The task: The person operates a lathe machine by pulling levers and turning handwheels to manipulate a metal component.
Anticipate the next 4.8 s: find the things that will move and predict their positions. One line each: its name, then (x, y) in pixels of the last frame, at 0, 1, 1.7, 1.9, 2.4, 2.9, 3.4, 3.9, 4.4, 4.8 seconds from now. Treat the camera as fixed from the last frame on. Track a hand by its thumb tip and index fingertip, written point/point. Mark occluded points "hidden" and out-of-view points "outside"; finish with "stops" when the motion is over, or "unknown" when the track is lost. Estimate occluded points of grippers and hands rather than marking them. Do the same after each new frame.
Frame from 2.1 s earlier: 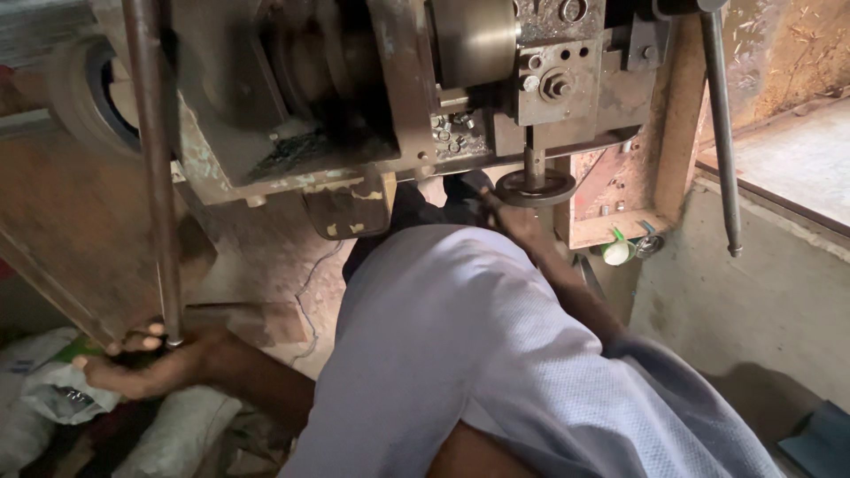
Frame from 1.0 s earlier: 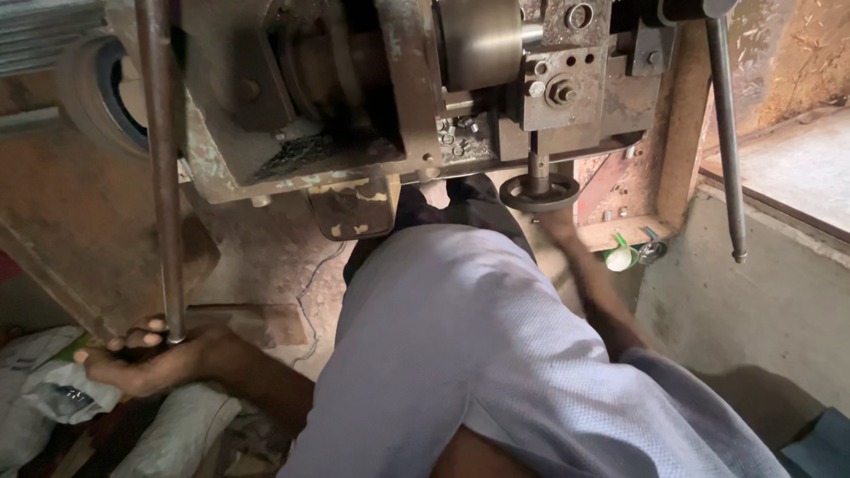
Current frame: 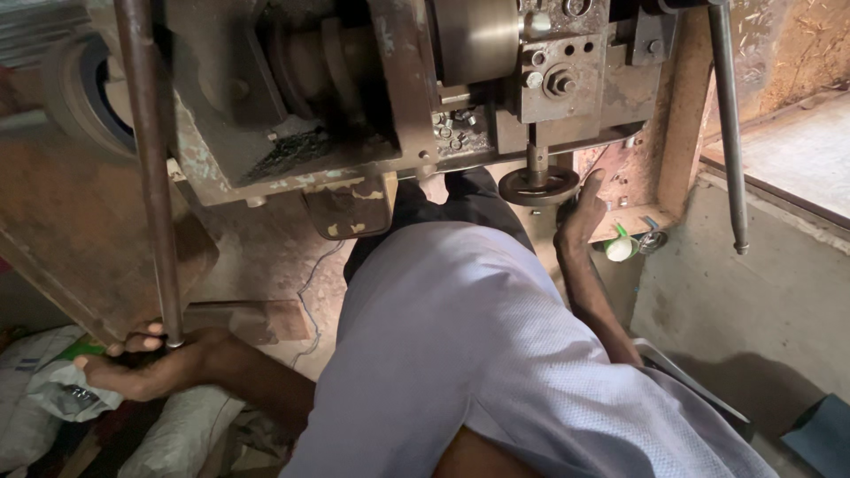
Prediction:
left hand: (138, 345)/(112, 344) (162, 329)/(121, 363) (87, 389)/(109, 350) (101, 396)/(83, 353) (108, 363)/(73, 351) (136, 340)/(79, 365) (156, 330)/(114, 372) (88, 388)/(114, 352) (129, 355)/(105, 346) (119, 355)/(116, 346)
right hand: (603, 172)/(568, 199) (530, 196)/(525, 183) (540, 196)/(532, 192) (587, 179)/(553, 174) (599, 175)/(560, 180) (510, 190)/(512, 185) (526, 197)/(516, 191) (551, 191)/(543, 174) (595, 184)/(557, 178) (607, 183)/(560, 198)

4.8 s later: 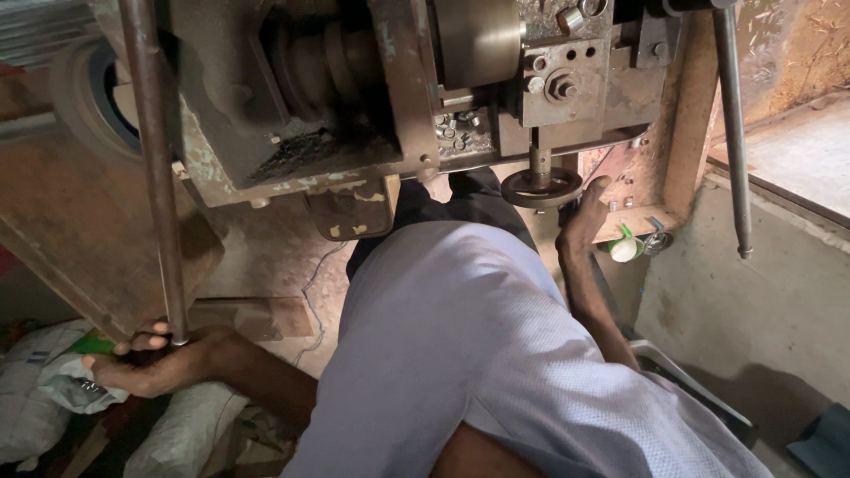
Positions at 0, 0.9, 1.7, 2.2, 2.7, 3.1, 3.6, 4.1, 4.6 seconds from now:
left hand: (124, 352)/(121, 343) (168, 326)/(104, 369) (94, 377)/(125, 351) (161, 329)/(126, 346) (121, 344)/(93, 352) (105, 361)/(100, 335) (156, 338)/(97, 367) (111, 355)/(88, 349) (133, 338)/(124, 340)
right hand: (610, 181)/(563, 197) (496, 213)/(507, 214) (506, 210)/(509, 201) (602, 177)/(563, 192) (601, 172)/(567, 203) (521, 182)/(519, 169) (532, 194)/(527, 186) (522, 189)/(521, 182) (597, 179)/(561, 177)

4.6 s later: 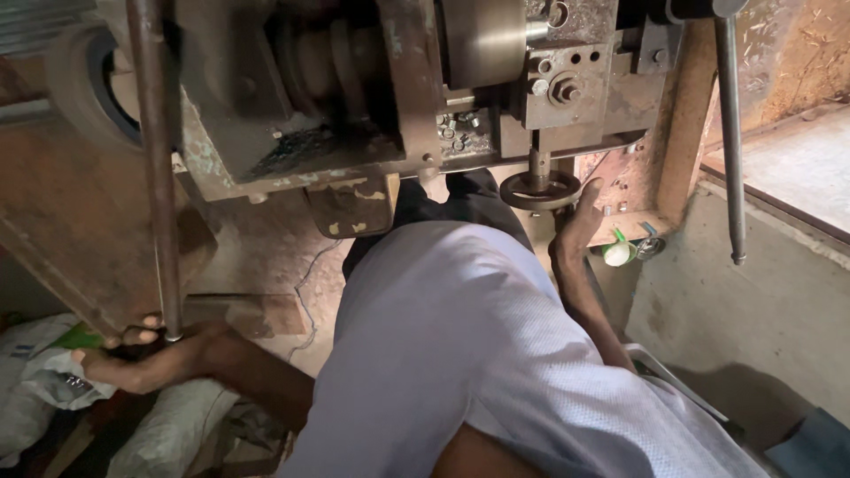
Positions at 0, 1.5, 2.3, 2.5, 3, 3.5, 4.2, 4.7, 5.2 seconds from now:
left hand: (129, 333)/(118, 335) (79, 372)/(115, 340) (137, 330)/(125, 337) (148, 325)/(118, 336) (146, 328)/(133, 340) (137, 319)/(91, 345) (145, 326)/(99, 342) (124, 325)/(88, 341) (157, 329)/(86, 353)
right hand: (599, 181)/(562, 178) (499, 203)/(516, 202) (596, 180)/(561, 175) (600, 180)/(562, 175) (558, 187)/(544, 212) (522, 215)/(520, 217) (551, 192)/(548, 188) (592, 184)/(558, 178) (603, 174)/(565, 186)

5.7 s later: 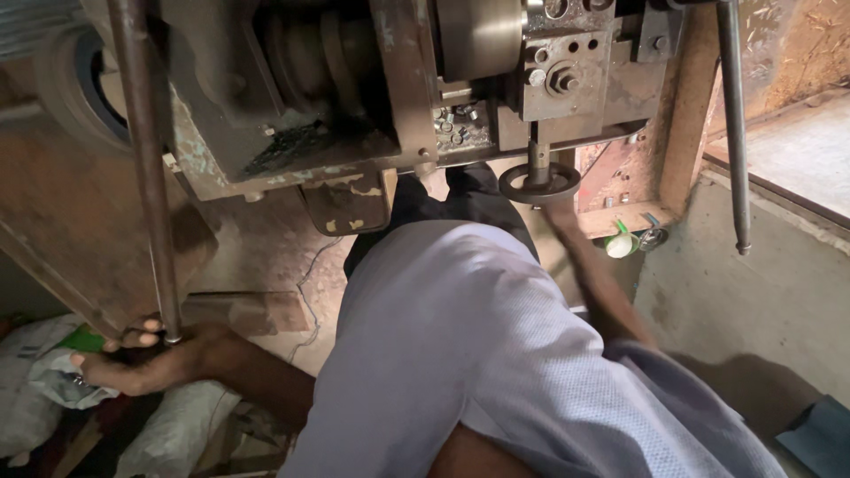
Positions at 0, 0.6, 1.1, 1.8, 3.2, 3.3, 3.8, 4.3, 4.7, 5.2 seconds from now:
left hand: (149, 323)/(85, 350) (146, 332)/(86, 357) (132, 371)/(81, 344) (107, 365)/(119, 341) (98, 366)/(88, 335) (152, 331)/(98, 362) (132, 335)/(111, 341) (151, 333)/(111, 341) (114, 354)/(92, 350) (169, 317)/(116, 368)
right hand: (536, 182)/(535, 180) (515, 186)/(514, 178) (501, 208)/(505, 208) (601, 174)/(563, 189) (517, 211)/(516, 201) (549, 207)/(539, 204) (589, 176)/(556, 169) (601, 171)/(563, 177) (492, 200)/(496, 187) (516, 188)/(514, 178)

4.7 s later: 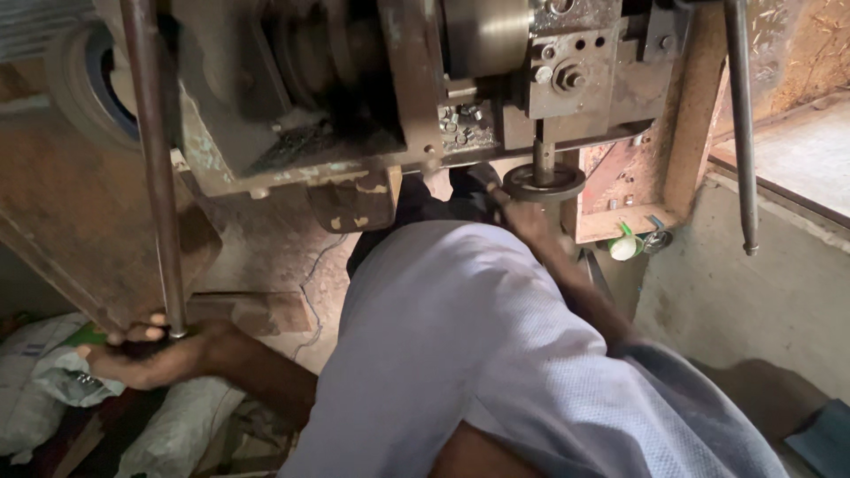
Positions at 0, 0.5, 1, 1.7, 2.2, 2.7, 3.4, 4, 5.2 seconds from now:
left hand: (116, 349)/(94, 345) (171, 313)/(118, 364) (147, 328)/(93, 347) (111, 340)/(112, 334) (146, 335)/(134, 337) (103, 338)/(105, 329) (111, 335)/(102, 335) (139, 322)/(129, 336) (151, 331)/(103, 360)
right hand: (495, 200)/(499, 187) (518, 188)/(516, 178) (558, 201)/(546, 204) (604, 172)/(563, 169) (582, 183)/(555, 188) (548, 218)/(534, 214) (557, 200)/(550, 204) (602, 176)/(564, 171) (510, 193)/(505, 191)

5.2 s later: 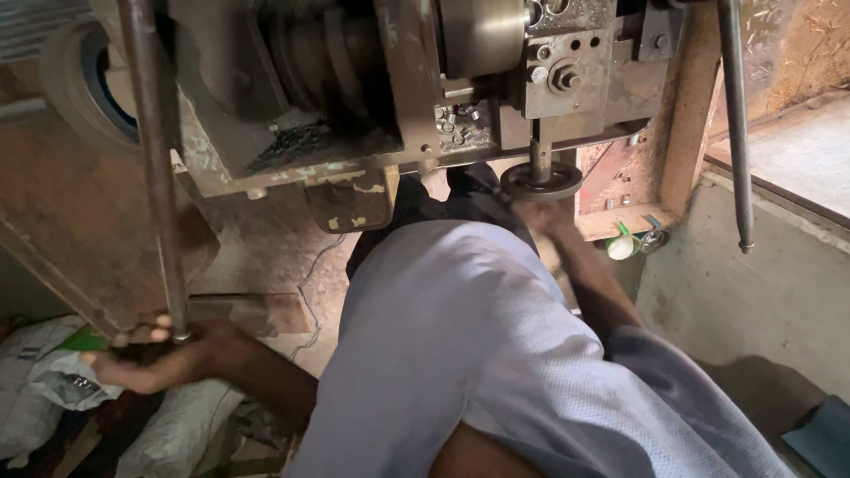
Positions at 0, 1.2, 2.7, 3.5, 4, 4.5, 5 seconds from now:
left hand: (151, 332)/(103, 362) (112, 349)/(117, 335) (165, 314)/(104, 356) (119, 348)/(89, 347) (99, 372)/(125, 336) (95, 367)/(113, 329) (150, 328)/(92, 364)
right hand: (510, 194)/(505, 192) (599, 177)/(562, 174) (531, 194)/(516, 181) (582, 179)/(554, 172) (598, 176)/(557, 182) (512, 198)/(521, 186) (512, 195)/(513, 200)

